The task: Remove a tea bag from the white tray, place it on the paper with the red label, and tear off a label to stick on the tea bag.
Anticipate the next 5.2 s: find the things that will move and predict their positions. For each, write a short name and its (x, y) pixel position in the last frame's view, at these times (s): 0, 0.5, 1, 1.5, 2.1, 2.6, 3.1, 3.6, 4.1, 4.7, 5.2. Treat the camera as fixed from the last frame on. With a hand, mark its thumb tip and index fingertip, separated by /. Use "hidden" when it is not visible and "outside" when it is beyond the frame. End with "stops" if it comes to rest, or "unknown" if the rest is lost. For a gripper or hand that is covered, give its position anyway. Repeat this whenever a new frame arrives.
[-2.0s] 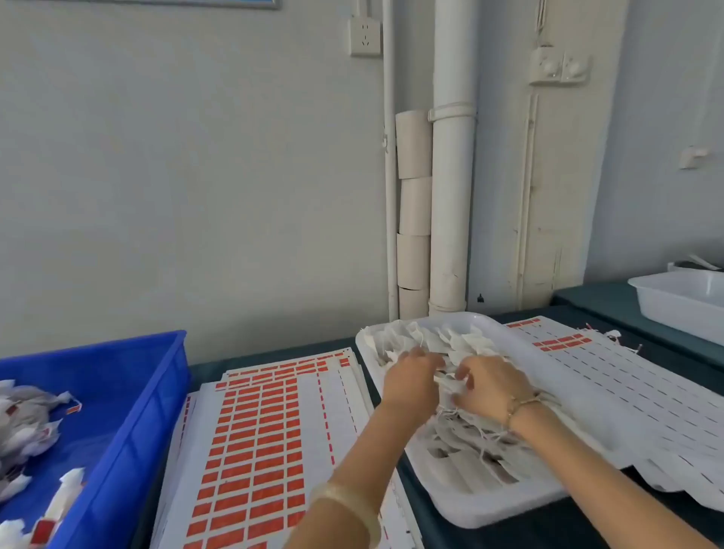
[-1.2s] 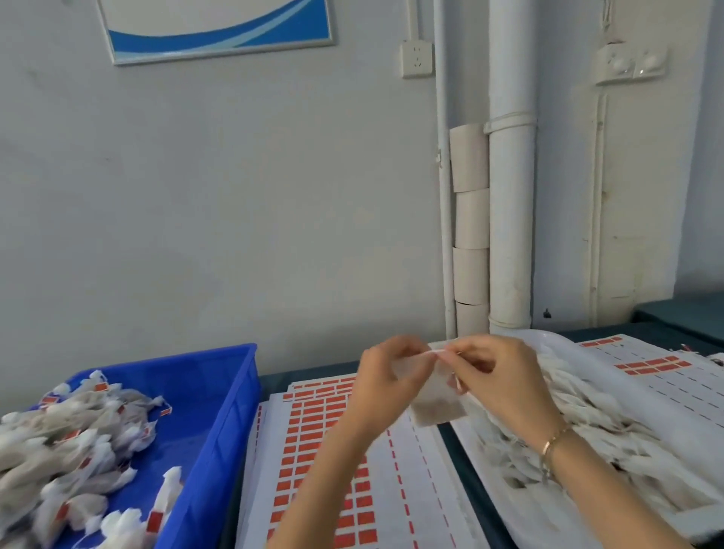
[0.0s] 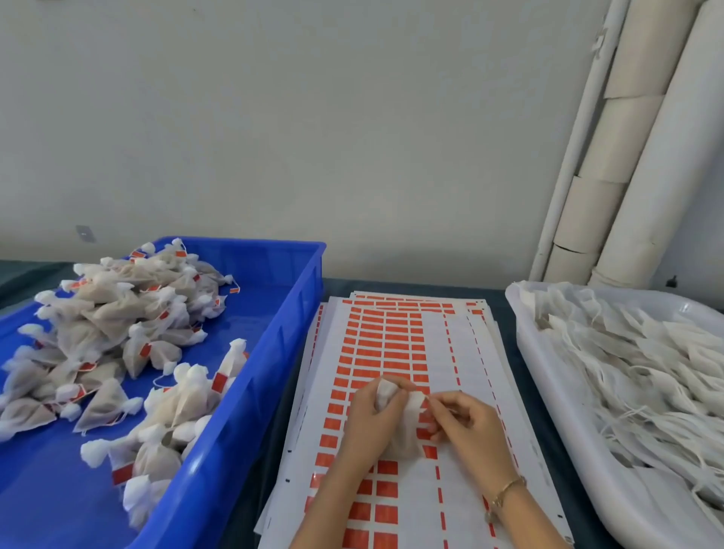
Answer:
white tea bag with string: (400, 423) (401, 427) (404, 426) (406, 430) (426, 418) (392, 390) (389, 380) (411, 388) (419, 393) (416, 406) (415, 409)
left hand: (405, 386)/(410, 384) (427, 395)/(417, 395) (418, 397)/(420, 398) (416, 395)/(422, 404) (420, 405)/(425, 407) (389, 375)/(402, 370) (389, 368)/(399, 363) (415, 401)/(421, 382) (419, 396)/(434, 387) (412, 386)/(424, 388) (410, 390)/(420, 394)
right hand: (429, 403)/(426, 401) (430, 400)/(427, 396) (435, 395)/(435, 395) (457, 391)/(454, 391) (499, 375)/(487, 371) (469, 389)/(465, 394) (430, 410)/(433, 408) (424, 415)/(423, 407) (417, 415)/(411, 399) (423, 405)/(422, 391) (431, 403)/(440, 388)

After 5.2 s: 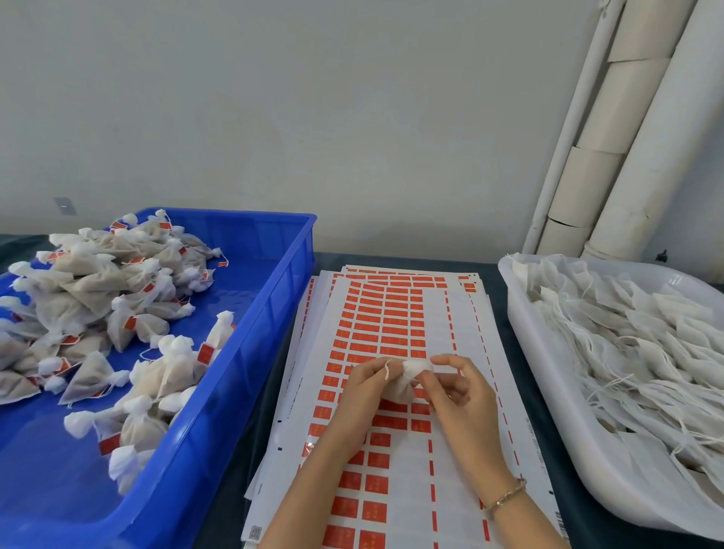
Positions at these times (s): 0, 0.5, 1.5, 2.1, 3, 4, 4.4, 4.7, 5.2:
white tea bag with string: (405, 379) (405, 382) (413, 387) (400, 400) (401, 402) (401, 405) (373, 394) (378, 391) (384, 397)
left hand: (400, 361)/(411, 365) (402, 361)/(415, 371) (410, 362)/(413, 368) (409, 372)/(414, 373) (410, 365)/(416, 368) (424, 372)/(424, 381) (397, 381)/(406, 375) (426, 436)/(416, 397) (425, 437)/(417, 408)
right hand: (421, 373)/(430, 358) (421, 383)/(418, 370) (419, 388)/(422, 368) (407, 397)/(407, 374) (421, 384)/(423, 378) (445, 372)/(447, 374) (426, 407)/(437, 368) (429, 454)/(434, 385) (429, 449)/(429, 396)

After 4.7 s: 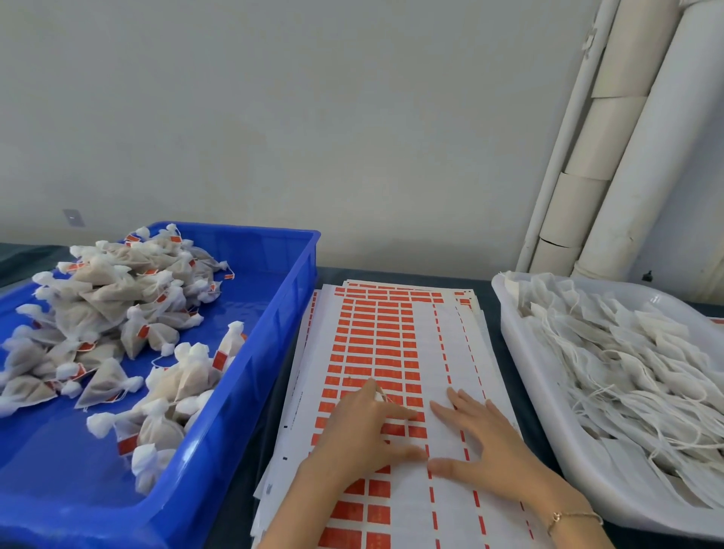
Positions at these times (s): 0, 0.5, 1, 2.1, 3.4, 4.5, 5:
white tea bag with string: (379, 400) (384, 406) (388, 408) (394, 407) (400, 414) (362, 402) (366, 408)
small red label: hidden hidden (416, 436) (417, 432) (419, 431) (395, 391) (392, 422)
left hand: (424, 442)/(414, 405) (423, 443)/(415, 416) (426, 435)/(421, 414) (427, 421)/(427, 404) (432, 434)/(436, 418) (391, 377)/(402, 377) unknown
right hand: (427, 458)/(431, 394) (427, 453)/(427, 404) (424, 448)/(424, 411) (428, 453)/(424, 413) (432, 447)/(424, 418) (399, 398)/(400, 382) (389, 401)/(380, 412)

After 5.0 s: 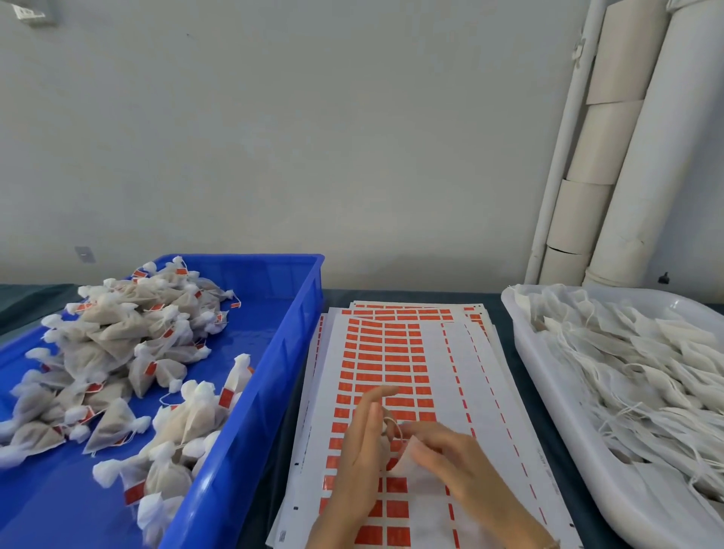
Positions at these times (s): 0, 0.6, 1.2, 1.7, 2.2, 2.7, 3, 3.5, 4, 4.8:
white tea bag with string: (379, 441) (385, 449) (388, 453) (384, 450) (386, 449) (386, 448) (386, 449) (386, 450) (388, 449) (378, 444)
small red label: (407, 455) (444, 410) (431, 434) (430, 439) (427, 435) (427, 435) (432, 432) (432, 435) (426, 437) (418, 433)
right hand: (402, 432)/(394, 443) (454, 401)/(428, 433) (429, 426)/(429, 422) (430, 430)/(431, 417) (437, 416)/(434, 403) (426, 432)/(429, 412) (433, 427)/(434, 411) (435, 424)/(433, 416) (430, 425)/(427, 421) (423, 438)/(420, 425)

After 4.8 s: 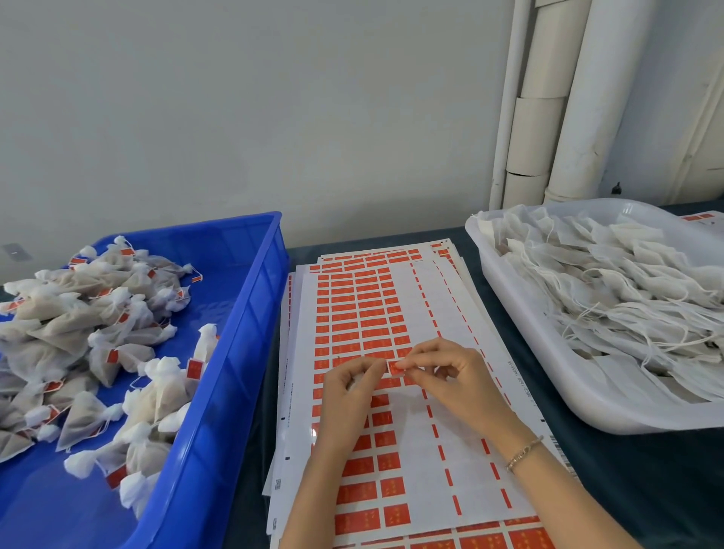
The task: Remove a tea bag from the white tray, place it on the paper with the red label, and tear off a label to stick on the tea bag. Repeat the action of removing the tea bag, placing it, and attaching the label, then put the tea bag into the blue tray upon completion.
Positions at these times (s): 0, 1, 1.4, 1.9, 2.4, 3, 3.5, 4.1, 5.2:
white tea bag with string: (358, 385) (365, 380) (368, 382) (346, 377) (135, 393) (191, 379) (141, 453) stops
small red label: (396, 368) (411, 363) (390, 362) (348, 356) hidden hidden (165, 430) stops
white tea bag with string: hidden hidden hidden hidden hidden hidden hidden (671, 336) (445, 325)
left hand: (380, 355)/(396, 363) (386, 362)/(389, 346) (376, 367)/(383, 351) (359, 365)/(359, 342) (109, 391)/(104, 346) (163, 360)/(184, 333) (554, 284)/(569, 272) (661, 316)/(653, 312) (460, 271)/(460, 271)
right hand: (401, 371)/(397, 360) (409, 358)/(409, 353) (394, 367)/(390, 352) (336, 361)/(337, 351) (99, 373)/(114, 367) (171, 382)/(172, 384) (556, 313)/(548, 312) (681, 317)/(678, 328) (470, 266)/(460, 243)

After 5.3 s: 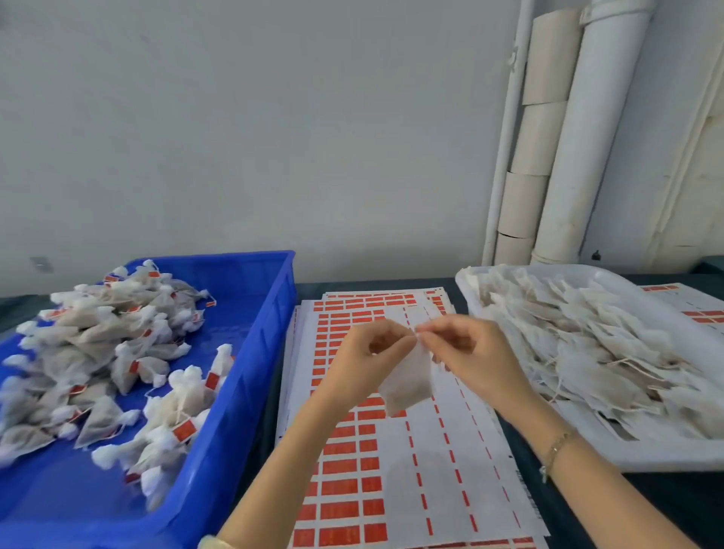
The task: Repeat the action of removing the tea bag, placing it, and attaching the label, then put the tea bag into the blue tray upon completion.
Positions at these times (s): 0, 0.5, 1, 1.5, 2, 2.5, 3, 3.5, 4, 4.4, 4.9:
white tea bag with string: (406, 377) (385, 429) (383, 433) (385, 433) (388, 424) (399, 409) (396, 397) (374, 381) (385, 386) (382, 388) (391, 392)
left hand: (419, 335)/(420, 337) (398, 380)/(396, 382) (395, 385)/(396, 381) (390, 388)/(397, 393) (389, 386)/(400, 398) (403, 389)/(412, 404) (384, 377)/(405, 391) (383, 383)/(381, 376) (395, 396)/(395, 391) (379, 376)/(393, 386) (385, 380)/(395, 385)
right hand: (419, 336)/(414, 325) (397, 389)/(394, 383) (396, 396)/(393, 389) (404, 388)/(402, 381) (423, 375)/(424, 372) (459, 362)/(456, 360) (456, 367)/(454, 364) (402, 392)/(402, 389) (392, 401)/(388, 394) (403, 383)/(400, 370) (393, 395)/(394, 384)

